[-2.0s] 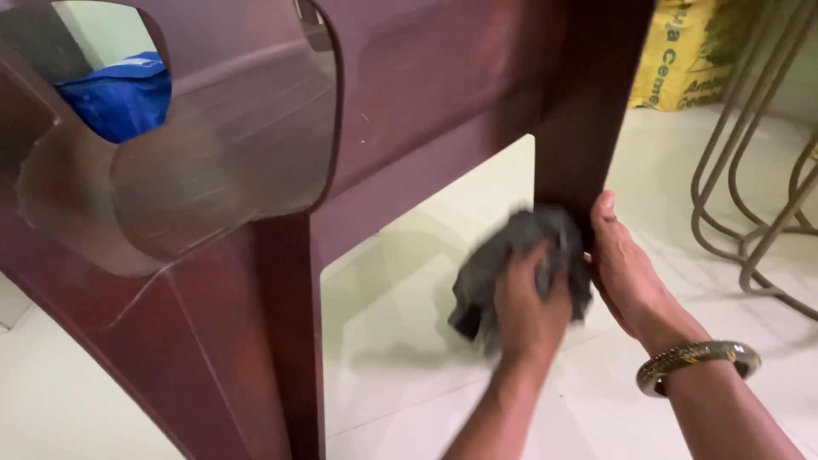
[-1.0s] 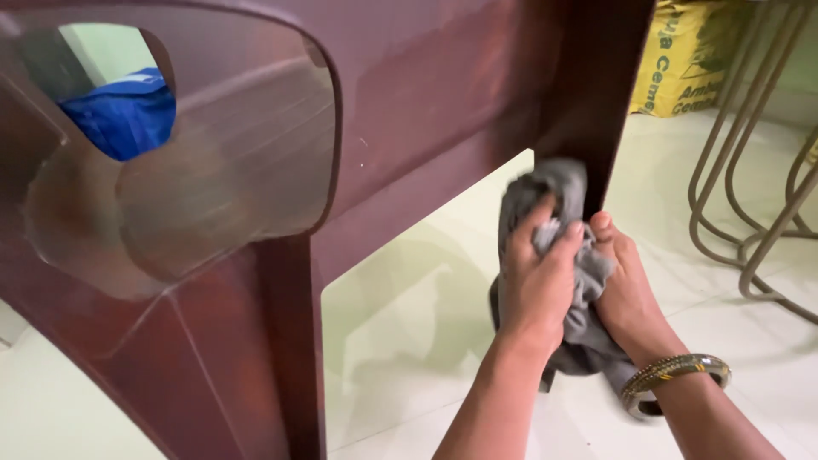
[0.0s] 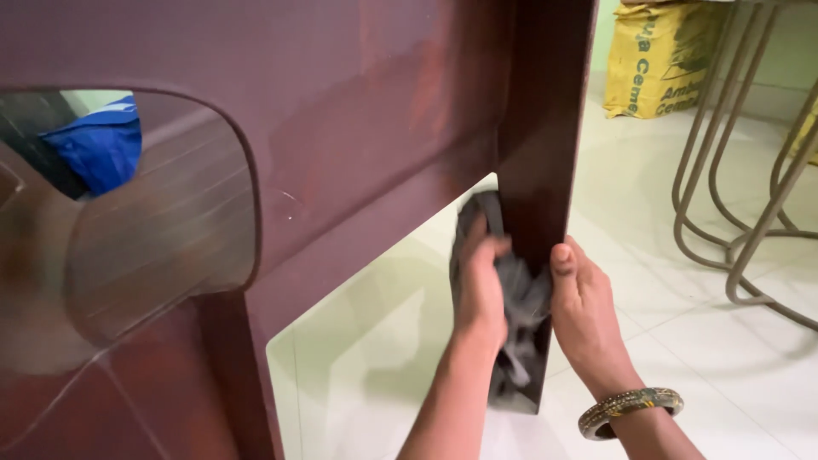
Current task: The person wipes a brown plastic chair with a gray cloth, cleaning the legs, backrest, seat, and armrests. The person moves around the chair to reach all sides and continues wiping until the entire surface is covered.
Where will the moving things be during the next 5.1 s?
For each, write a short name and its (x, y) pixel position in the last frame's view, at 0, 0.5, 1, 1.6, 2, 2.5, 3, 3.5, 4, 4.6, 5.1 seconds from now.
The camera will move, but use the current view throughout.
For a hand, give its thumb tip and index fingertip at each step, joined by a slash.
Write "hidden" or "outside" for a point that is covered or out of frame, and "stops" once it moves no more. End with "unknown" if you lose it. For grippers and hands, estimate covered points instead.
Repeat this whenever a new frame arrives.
gray cloth: (511, 294) (500, 340) (499, 354) (534, 344) (614, 240) (437, 315) (547, 153) (350, 76) (441, 248) (100, 342) (190, 320)
brown plastic armchair: (320, 204) (318, 189) (324, 174) (248, 145) outside outside outside hidden hidden outside (28, 190)
left hand: (503, 241)/(513, 206) (497, 314)/(507, 306) (536, 373)/(529, 374) (579, 204)/(582, 217) outside outside unknown
right hand: (561, 241)/(539, 240) (578, 245)/(550, 249) (574, 230)/(563, 260) (570, 295)/(574, 267) (770, 40)/(734, 11) (373, 355)/(371, 308) (477, 116)/(498, 66) outside (442, 166)/(427, 158) (98, 238)/(120, 288) (211, 264)/(249, 245)

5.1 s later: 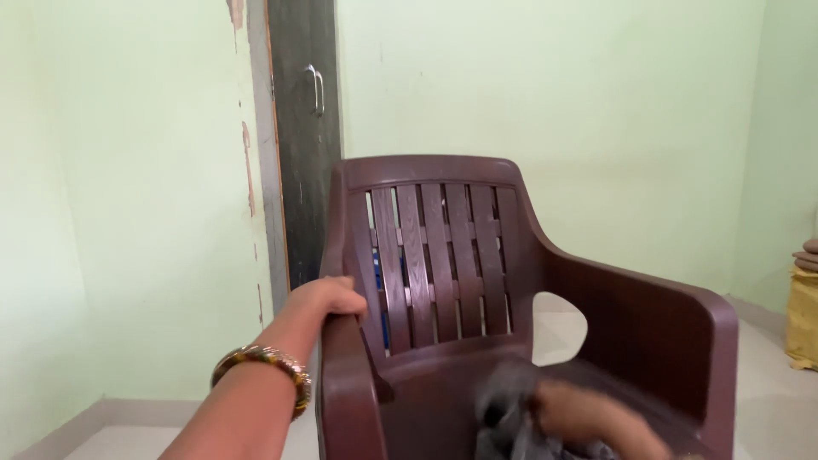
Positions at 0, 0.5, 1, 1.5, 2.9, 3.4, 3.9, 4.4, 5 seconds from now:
gray cloth: (518, 415) (528, 418) (582, 396) (556, 420) (511, 399) (519, 377) (519, 395) (484, 416) (575, 386)
brown plastic armchair: (492, 351) (473, 339) (483, 351) (479, 347) (479, 337) (478, 336) (472, 339) (474, 344) (479, 339)
left hand: (366, 314)/(355, 287) (482, 375)/(447, 375) (504, 423)/(453, 399) (483, 412)/(468, 404) (467, 403)/(446, 376) (476, 398)/(449, 377) (471, 424)/(465, 410) (458, 457)/(462, 433) outside/(458, 425)
right hand: (541, 393)/(539, 386) (528, 444)/(522, 426) (579, 427)/(571, 405) (573, 456)/(564, 417) (510, 427)/(506, 397) (532, 392)/(521, 367) (524, 409)/(525, 382) (490, 445)/(501, 395) (600, 410)/(599, 362)

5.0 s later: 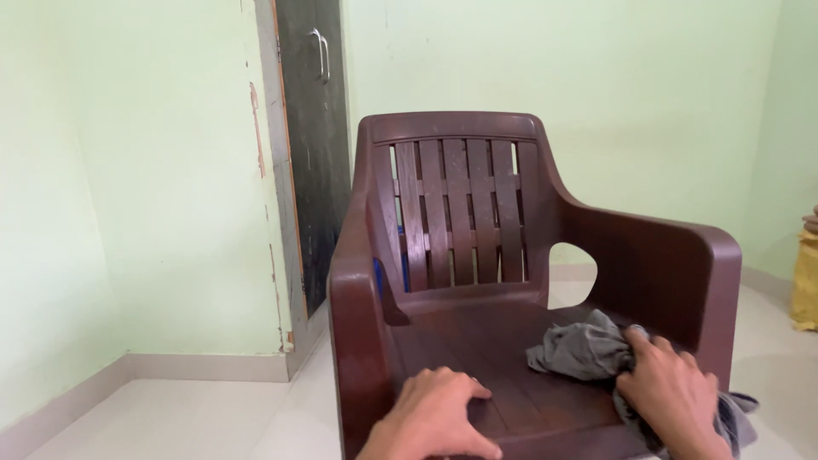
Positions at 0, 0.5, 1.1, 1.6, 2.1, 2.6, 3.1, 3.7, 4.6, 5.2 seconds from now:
gray cloth: (601, 358) (494, 380) (497, 419) (527, 397) (526, 363) (497, 379) (547, 369) (633, 356) (639, 413) outside
brown plastic armchair: (505, 307) (499, 322) (476, 341) (470, 321) (494, 317) (506, 319) (494, 312) (479, 309) (482, 313) (501, 330)
left hand: (488, 456)/(481, 394) (456, 442)/(439, 388) (409, 437)/(428, 414) (425, 450)/(441, 392) (437, 418)/(454, 410) (447, 402)/(449, 399) (442, 388)/(440, 377) (643, 345)/(597, 332) (657, 363)/(598, 305) (656, 380)/(623, 310)
right hand: (628, 382)/(627, 334) (483, 402)/(476, 354) (477, 421)/(480, 376) (527, 398)/(521, 356) (547, 374)/(548, 348) (498, 413)/(514, 376) (576, 381)/(577, 340) (662, 380)/(669, 340) (636, 426)/(652, 407) outside

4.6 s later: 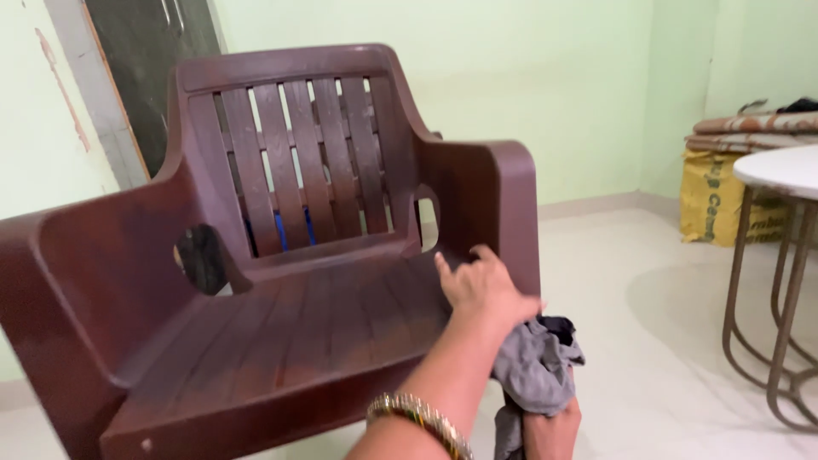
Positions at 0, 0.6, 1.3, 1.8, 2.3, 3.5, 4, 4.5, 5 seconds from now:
gray cloth: (537, 368) (572, 457) (546, 432) (524, 411) (327, 384) outside (244, 384) (256, 370) (113, 436)
brown plastic armchair: (320, 281) (343, 300) (338, 298) (320, 304) (291, 288) (88, 330) (168, 271) (156, 281) (176, 296)
left hand: (537, 308)/(471, 246) (541, 328)/(496, 247) (534, 354)/(545, 322) (490, 357)/(481, 298) (255, 391)/(274, 351) (38, 356)/(27, 304) (46, 280)/(41, 297) (31, 291)/(30, 316) outside/(23, 351)
right hand: (533, 385)/(551, 357) (555, 446)/(572, 420) unknown

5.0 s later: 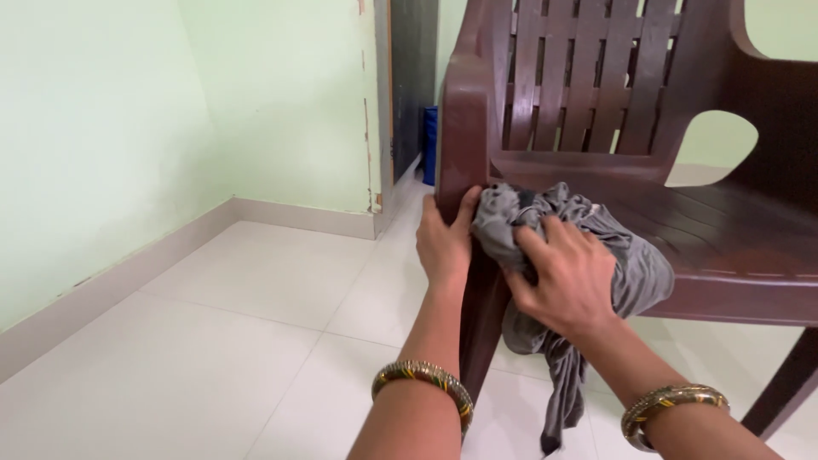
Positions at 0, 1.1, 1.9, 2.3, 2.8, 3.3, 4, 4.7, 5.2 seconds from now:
gray cloth: (569, 262) (581, 258) (705, 256) (785, 258) (703, 259) (762, 257) (621, 298) (597, 251) (564, 272)
brown plastic armchair: (613, 185) (615, 171) (624, 184) (632, 194) (628, 175) (637, 176) (664, 170) stops
left hand: (482, 185)/(449, 194) (504, 224)/(458, 205) (674, 287)/(635, 198) (687, 299)/(654, 223) (670, 292)/(634, 238) (695, 269)/(647, 216) (659, 204)/(627, 177) (571, 229)/(564, 215) (516, 276)/(519, 260)
right hand: (514, 268)/(526, 238) (541, 225)/(566, 203) (715, 224)/(731, 211) (810, 235)/(813, 223) (675, 246)/(690, 221) (766, 226)/(784, 213) (609, 246)/(621, 218) (587, 279)/(593, 250) (560, 323)/(543, 307)

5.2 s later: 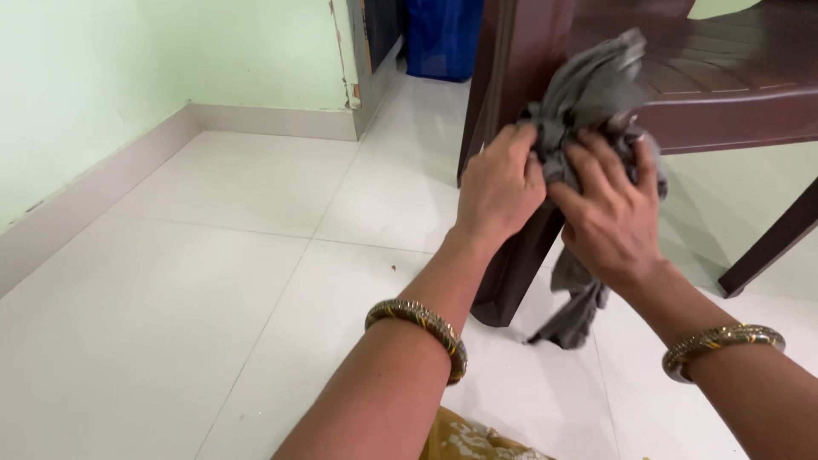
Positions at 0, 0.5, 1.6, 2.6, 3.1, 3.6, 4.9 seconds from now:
gray cloth: (588, 147) (537, 277) (577, 275) (787, 113) (763, 143) outside (780, 136)
left hand: (531, 156)/(534, 137) (494, 268)/(492, 259) (566, 207)/(556, 226) (798, 35)/(709, 21) (736, 126)/(696, 55) (677, 139)/(694, 69) (655, 150)/(678, 82)
right hand: (577, 209)/(558, 193) (542, 291)/(514, 276) (596, 244)/(577, 207) (761, 68)/(803, 14) (738, 115)/(775, 56) outside (771, 113)/(771, 67)

